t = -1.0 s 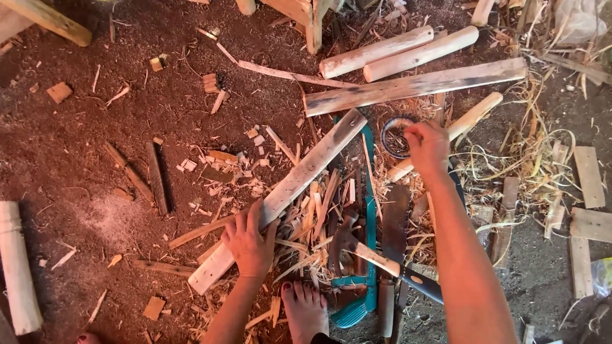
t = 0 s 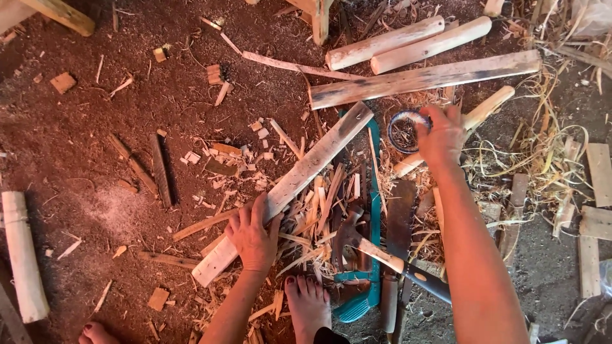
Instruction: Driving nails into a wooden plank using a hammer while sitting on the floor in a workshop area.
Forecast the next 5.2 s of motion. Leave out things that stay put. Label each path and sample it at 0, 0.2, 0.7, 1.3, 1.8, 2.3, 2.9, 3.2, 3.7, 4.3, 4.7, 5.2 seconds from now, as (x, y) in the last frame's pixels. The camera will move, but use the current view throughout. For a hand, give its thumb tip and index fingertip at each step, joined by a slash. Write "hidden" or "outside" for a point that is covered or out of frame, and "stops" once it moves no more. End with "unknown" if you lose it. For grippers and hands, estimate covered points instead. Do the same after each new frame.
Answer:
small metal nail: hidden hidden hidden hidden (415, 122) (413, 123) (339, 206) (327, 217) (315, 242) (349, 284) (325, 301) (317, 289)
left hand: (282, 216)/(264, 194) (282, 216)/(264, 194) (281, 217)/(264, 194) (280, 216)/(264, 194) (281, 216)/(264, 194) (282, 216)/(264, 195) (339, 220)/(334, 204) (324, 221)/(326, 218) (317, 251)/(321, 249) (345, 288)/(344, 284) (326, 302)/(327, 299) (314, 292)/(315, 290)
right hand: (420, 125)/(423, 116) (415, 124)/(426, 116) (425, 123)/(426, 122) (419, 124)/(426, 117) (418, 124)/(422, 123) (415, 125)/(415, 126) (349, 198)/(345, 202) (342, 207)/(340, 214) (393, 178)/(394, 173) (366, 283)/(364, 284) (397, 272)/(398, 267) (397, 282)/(405, 269)

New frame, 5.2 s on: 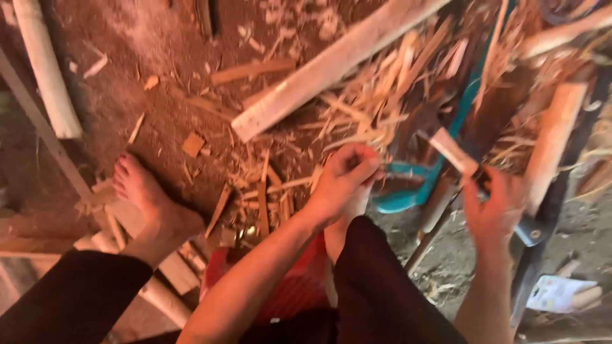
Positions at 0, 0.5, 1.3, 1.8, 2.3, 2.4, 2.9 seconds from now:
small metal nail: (378, 160) (394, 166) (357, 157) (333, 158) (315, 152) (313, 147) (300, 84)
left hand: (373, 162)/(375, 160) (389, 176)/(394, 168) (352, 170)/(356, 159) (330, 171)/(330, 158) (311, 159)/(313, 153) (306, 153)/(311, 147) (302, 95)/(300, 68)
right hand: (466, 179)/(483, 166) (394, 176)/(388, 169) (359, 166)/(354, 165) (338, 163)/(336, 162) (338, 153)/(338, 150) (338, 154)/(339, 150) (440, 151)/(458, 133)

